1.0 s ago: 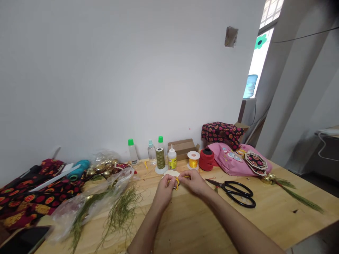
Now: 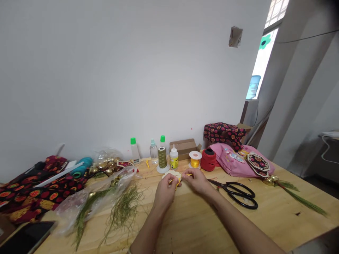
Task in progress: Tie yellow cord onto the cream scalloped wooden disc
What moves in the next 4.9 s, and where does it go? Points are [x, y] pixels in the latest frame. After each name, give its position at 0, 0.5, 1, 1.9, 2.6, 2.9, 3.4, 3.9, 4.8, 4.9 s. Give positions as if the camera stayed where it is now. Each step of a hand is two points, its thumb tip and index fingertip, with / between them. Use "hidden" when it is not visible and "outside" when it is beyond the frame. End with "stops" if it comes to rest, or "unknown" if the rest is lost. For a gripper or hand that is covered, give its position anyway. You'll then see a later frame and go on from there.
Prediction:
yellow cord: [180, 179] [180, 179] [179, 178] [181, 178] [181, 178] [177, 186] [174, 186] [179, 178] [178, 184] [178, 184]
left hand: [178, 178]/[179, 182] [178, 178]/[179, 183] [182, 181]/[182, 177] [182, 181]/[184, 180] [180, 180]/[182, 185] [178, 179]/[180, 179] [177, 178]/[178, 179] [179, 179]/[179, 179] [181, 184]/[181, 183] [180, 183]/[180, 182]
right hand: [183, 175]/[183, 179] [180, 177]/[180, 181] [182, 174]/[181, 178] [182, 174]/[180, 176] [183, 174]/[181, 176] [191, 164]/[188, 165] [177, 180]/[176, 170] [178, 181]/[177, 177] [180, 187]/[176, 174] [181, 185]/[176, 172]

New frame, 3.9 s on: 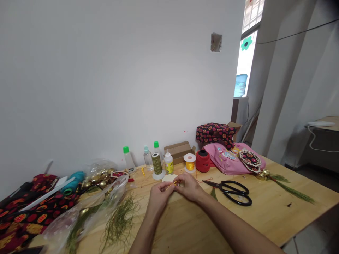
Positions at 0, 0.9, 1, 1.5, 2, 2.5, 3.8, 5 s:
yellow cord: [174, 183] [173, 189] [174, 189] [175, 182] [176, 191] [175, 188] stops
left hand: [174, 184]/[175, 184] [176, 189]/[176, 188] [175, 189]/[176, 187] [176, 190]/[176, 190] [175, 187]/[175, 187] [172, 188]/[174, 191] [177, 192]/[177, 190] [177, 192]/[178, 191]
right hand: [174, 186]/[172, 183] [175, 192]/[171, 180] [176, 190]/[171, 177] [182, 181]/[174, 179] [176, 192]/[174, 189] [176, 191]/[175, 189] [175, 195]/[172, 188] [175, 188]/[175, 190]

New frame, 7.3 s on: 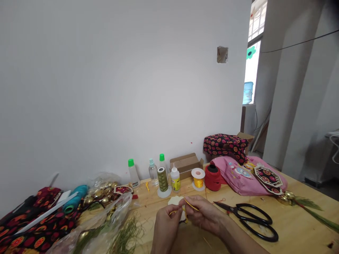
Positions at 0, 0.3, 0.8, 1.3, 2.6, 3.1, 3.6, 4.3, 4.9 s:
yellow cord: [185, 204] [187, 213] [187, 213] [184, 213] [179, 208] [179, 207] [183, 209] [181, 210] [189, 210]
left hand: [182, 207]/[185, 207] [184, 208]/[187, 209] [185, 210]/[188, 211] [182, 210]/[185, 214] [181, 207]/[184, 207] [181, 207]/[181, 203] [185, 209]/[181, 202] [185, 209]/[182, 201] [186, 209]/[186, 207]
right hand: [187, 196]/[181, 203] [189, 193]/[185, 197] [191, 198]/[188, 195] [187, 217]/[175, 202] [183, 209]/[185, 220] [183, 208]/[184, 220] [185, 206]/[182, 209] [186, 209]/[184, 211] [195, 184]/[197, 190]

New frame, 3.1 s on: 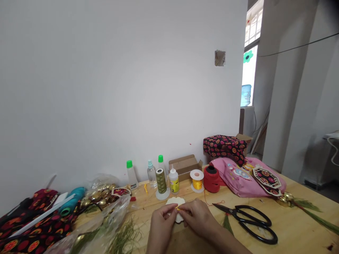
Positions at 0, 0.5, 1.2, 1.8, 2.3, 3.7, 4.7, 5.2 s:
yellow cord: [177, 209] [181, 212] [179, 212] [187, 212] [187, 212] [186, 209] [184, 206] [184, 205]
left hand: [180, 209]/[180, 205] [183, 212]/[180, 204] [183, 211]/[180, 203] [184, 211]/[184, 209] [187, 211]/[187, 210] [184, 212]/[186, 212] [182, 209]/[183, 207] [183, 209]/[186, 208]
right hand: [181, 210]/[182, 222] [183, 208]/[180, 211] [184, 212]/[182, 213] [193, 185]/[195, 191] [202, 179]/[200, 183] [184, 210]/[185, 211] [185, 207]/[185, 210] [185, 204]/[186, 207]

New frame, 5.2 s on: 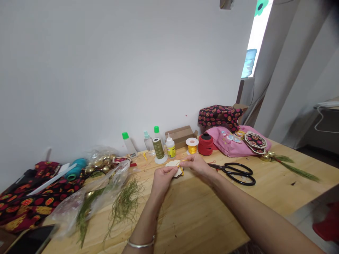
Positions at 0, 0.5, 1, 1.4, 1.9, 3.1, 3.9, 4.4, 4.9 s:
yellow cord: [179, 165] [179, 165] [180, 168] [180, 171] [181, 172] [179, 169] [179, 171] [178, 169] [179, 168]

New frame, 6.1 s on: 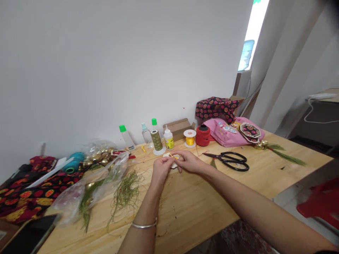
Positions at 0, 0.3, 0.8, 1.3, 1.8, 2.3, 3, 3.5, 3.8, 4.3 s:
yellow cord: [173, 157] [174, 159] [174, 157] [174, 155] [178, 158] [180, 159] [178, 158] [180, 153] [178, 157] [178, 156]
left hand: [176, 158]/[177, 162] [175, 156]/[176, 160] [175, 157]/[173, 156] [176, 157]/[173, 152] [178, 158]/[177, 158] [180, 158]/[178, 157] [182, 162]/[181, 158] [181, 158]/[182, 153] [183, 160]/[184, 157] [179, 158]/[179, 157]
right hand: [174, 161]/[169, 155] [176, 157]/[175, 157] [176, 157]/[176, 158] [176, 157]/[173, 157] [179, 150]/[179, 153] [194, 135]/[193, 138] [182, 145]/[183, 148] [179, 152]/[181, 146] [178, 154]/[178, 150] [178, 155]/[177, 155]

